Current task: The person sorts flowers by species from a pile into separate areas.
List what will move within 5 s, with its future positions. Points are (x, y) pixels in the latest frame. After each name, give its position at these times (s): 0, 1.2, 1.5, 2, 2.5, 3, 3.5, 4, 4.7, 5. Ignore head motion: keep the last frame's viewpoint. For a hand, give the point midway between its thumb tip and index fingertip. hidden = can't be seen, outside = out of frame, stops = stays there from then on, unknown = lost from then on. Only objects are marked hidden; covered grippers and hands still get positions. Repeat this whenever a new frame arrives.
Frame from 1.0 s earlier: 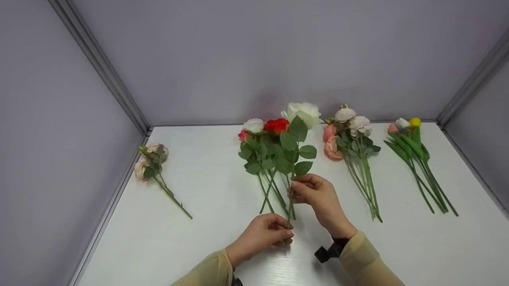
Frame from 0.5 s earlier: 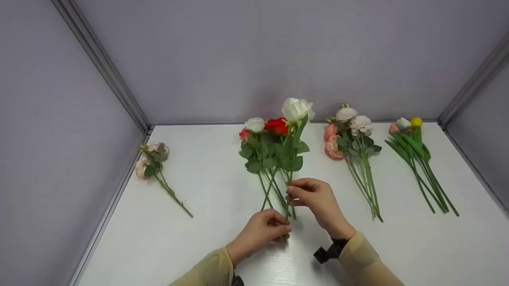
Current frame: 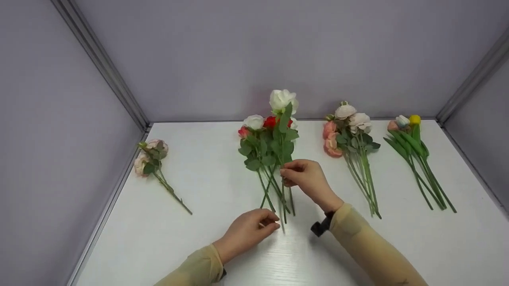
large white rose with leafy stem: (282, 141) (268, 146) stops
pale pink peony stem with bud: (157, 168) (157, 168) (157, 168) (157, 168) (157, 168) (157, 171) (162, 170) (199, 140) (269, 144) (274, 148)
right hand: (281, 169) (276, 168) (276, 168) (269, 159) (214, 182) (200, 209) (213, 207) (257, 190) (277, 195) (277, 201)

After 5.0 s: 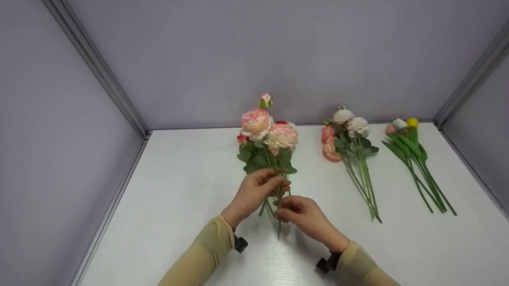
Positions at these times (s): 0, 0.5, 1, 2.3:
pale pink peony stem with bud: (273, 154) (279, 158) (279, 157) (330, 140)
left hand: (285, 176) (285, 179) (285, 176) (309, 201)
right hand: (277, 207) (278, 211) (278, 210) (335, 184)

